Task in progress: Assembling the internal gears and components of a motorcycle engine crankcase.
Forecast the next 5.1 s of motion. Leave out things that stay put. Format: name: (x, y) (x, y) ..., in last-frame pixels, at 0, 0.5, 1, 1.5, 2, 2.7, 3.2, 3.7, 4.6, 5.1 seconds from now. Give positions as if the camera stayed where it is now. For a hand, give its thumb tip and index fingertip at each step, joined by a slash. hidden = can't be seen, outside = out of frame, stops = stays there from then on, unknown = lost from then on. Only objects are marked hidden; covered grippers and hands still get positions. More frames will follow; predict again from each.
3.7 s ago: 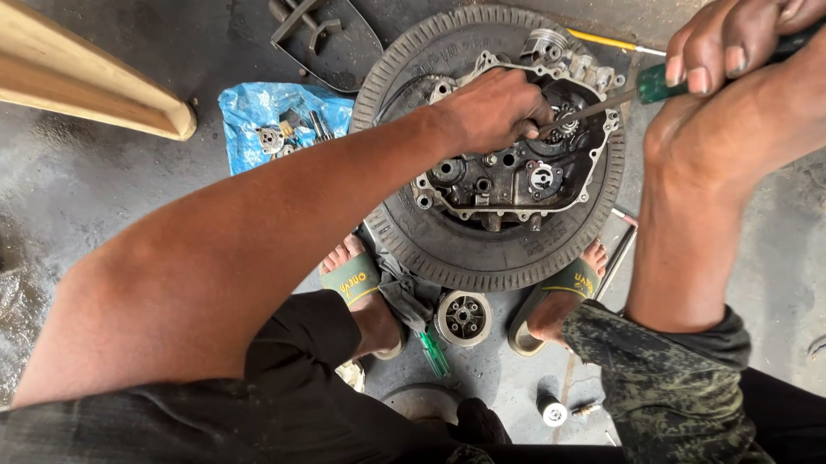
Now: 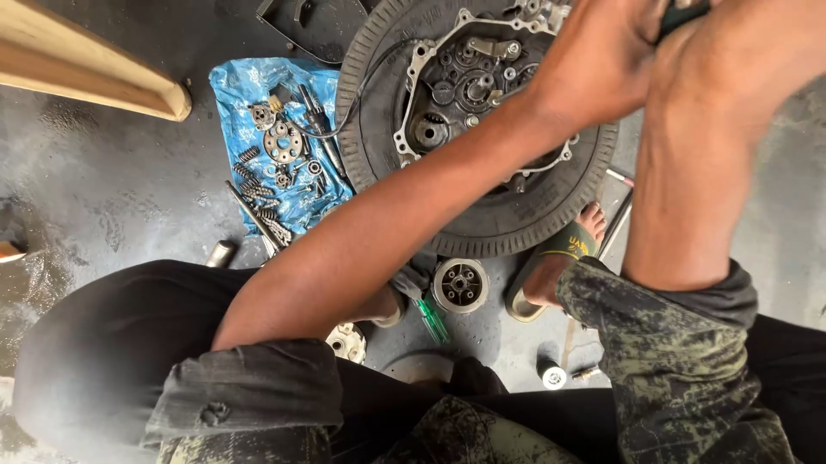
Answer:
long screwdriver with green and black handle: (674, 18) (666, 23) (678, 135) (684, 196) (636, 209) stops
left hand: (703, 15)/(670, 10) (695, 48)/(669, 37) (469, 80)/(470, 14) (450, 114)/(427, 70) (449, 79)/(419, 66) (454, 71)/(423, 68) (455, 70)/(423, 68) (435, 86)/(417, 64) (448, 132)/(442, 121) (453, 141)/(448, 130)

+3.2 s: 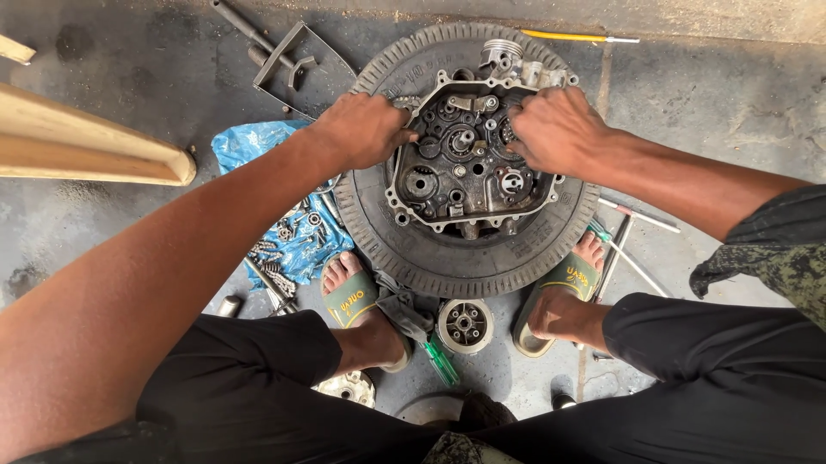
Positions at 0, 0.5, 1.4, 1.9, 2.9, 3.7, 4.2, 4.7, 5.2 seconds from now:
left hand: (418, 139)/(391, 137) (401, 154)/(385, 133) (420, 191)/(414, 181) (426, 199)/(422, 187) (421, 202)/(425, 191) (420, 202)/(427, 192) (374, 124)/(386, 118) (297, 171)/(277, 162) (271, 209)/(267, 197)
right hand: (521, 142)/(534, 119) (521, 146)/(537, 118) (529, 156)/(509, 110) (517, 160)/(499, 125) (487, 200)/(486, 197) (472, 206)/(472, 190) (489, 192)/(483, 191) (517, 209)/(513, 187) (533, 223)/(519, 208)

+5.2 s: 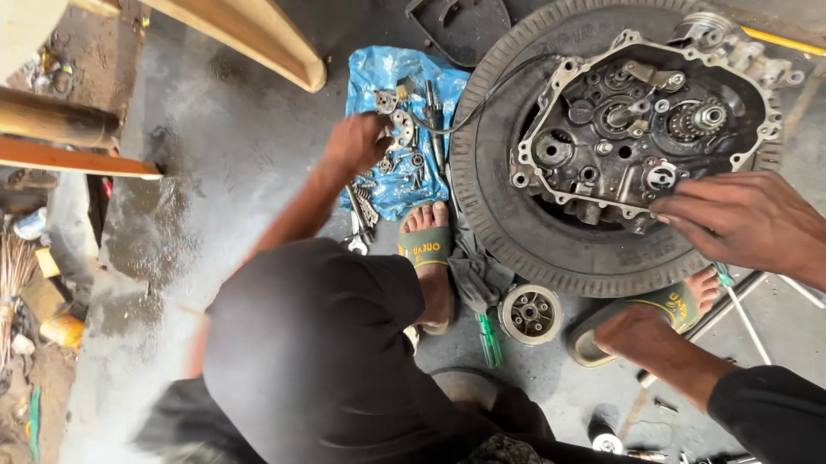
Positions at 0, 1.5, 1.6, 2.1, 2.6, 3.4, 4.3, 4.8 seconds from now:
small star-shaped metal gear shift cam: hidden hidden hidden hidden (449, 116) (586, 44) (615, 44) (618, 46)
left hand: (391, 143)/(391, 131) (406, 191)/(402, 168) (407, 188)/(404, 170) (410, 168)/(399, 162) (444, 106)/(446, 97) (578, 51)/(591, 37) (597, 44)/(613, 28) (603, 48)/(617, 30)
right hand: (670, 228)/(659, 209) (664, 198)/(666, 183) (668, 199)/(670, 185) (670, 205)/(669, 188) (669, 208)/(660, 191) (652, 151)/(671, 99) (617, 142)/(644, 89) (606, 138)/(655, 75)

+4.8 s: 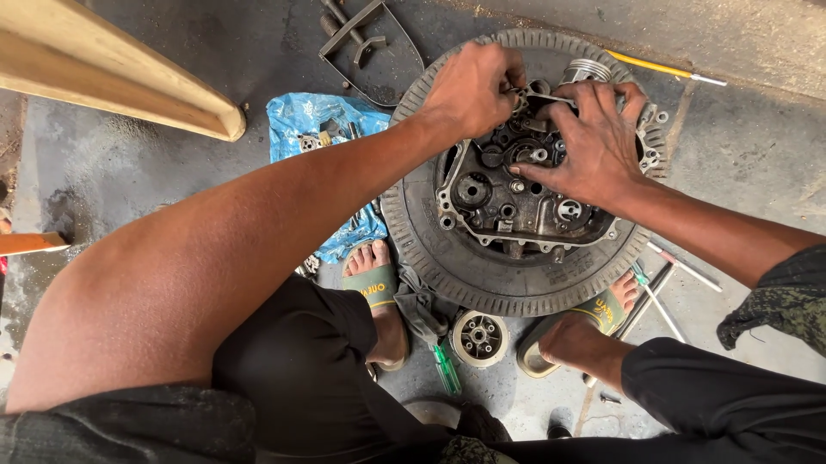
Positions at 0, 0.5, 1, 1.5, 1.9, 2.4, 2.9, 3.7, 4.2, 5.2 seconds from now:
small star-shaped metal gear shift cam: (516, 98) (524, 98) (532, 99) (534, 91) (542, 86) (544, 93) (527, 96) (522, 107) (528, 115) (538, 114)
left hand: (504, 100)/(513, 83) (517, 98)/(523, 86) (520, 104)/(536, 95) (523, 96)/(543, 89) (542, 97)/(558, 74) (538, 110)/(550, 78) (529, 122)/(548, 90) (518, 123)/(525, 96) (525, 127)/(533, 102) (509, 130)/(541, 99)
right hand: (517, 178)/(551, 119) (525, 177)/(548, 118) (520, 177)/(545, 134) (518, 177)/(541, 135) (517, 180)/(539, 137) (517, 183)/(540, 138) (519, 183)/(542, 136) (516, 187)/(551, 127) (531, 177)/(553, 132) (534, 176)/(556, 132)

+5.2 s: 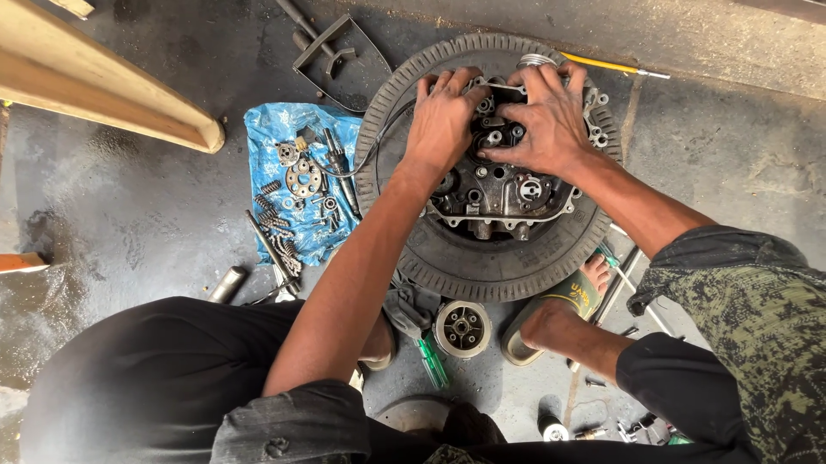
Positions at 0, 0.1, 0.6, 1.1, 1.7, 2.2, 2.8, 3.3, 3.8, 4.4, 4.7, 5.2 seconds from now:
small star-shaped metal gear shift cam: (485, 104) (485, 102) (482, 96) (478, 100) (470, 87) (459, 86) (482, 92) (486, 102) (492, 105) (490, 108) hidden hidden
left hand: (461, 121)/(486, 90) (460, 124)/(485, 89) (461, 116)/(478, 82) (467, 112)/(474, 87) (465, 100)/(471, 73) (474, 101)/(465, 66) (486, 111)/(489, 71) (479, 115)/(493, 78) (477, 115)/(510, 83) (466, 111)/(501, 94) (472, 116)/(502, 95) (473, 106)/(505, 87)

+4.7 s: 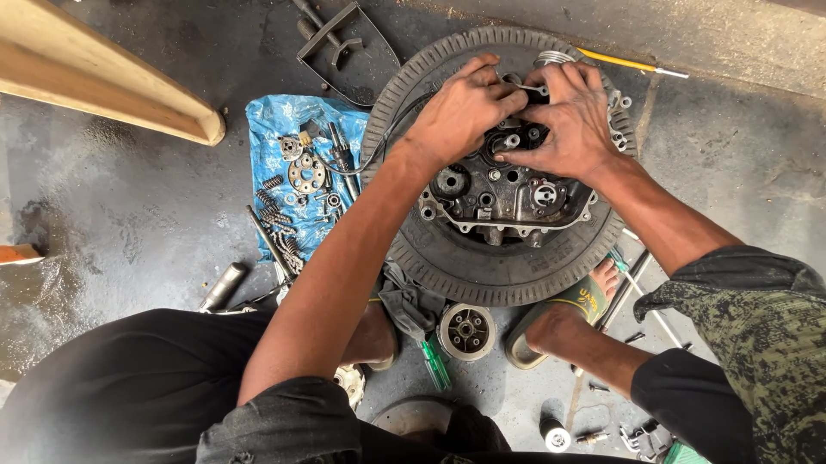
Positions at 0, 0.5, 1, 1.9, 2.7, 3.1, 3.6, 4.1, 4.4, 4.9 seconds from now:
left hand: (486, 118)/(518, 97) (486, 107)/(522, 88) (480, 103)/(536, 75) (476, 103)/(529, 79) (475, 110)/(528, 89) (486, 113)/(537, 85) (483, 122)/(534, 79) (482, 119)/(492, 67) (485, 118)/(491, 75) (487, 111)/(485, 81)

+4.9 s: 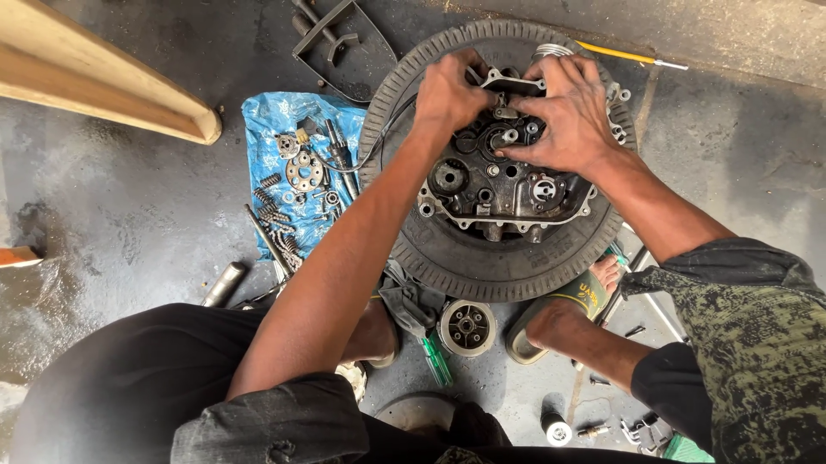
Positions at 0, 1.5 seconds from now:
left hand: (484, 101)/(482, 70) (506, 125)/(497, 63)

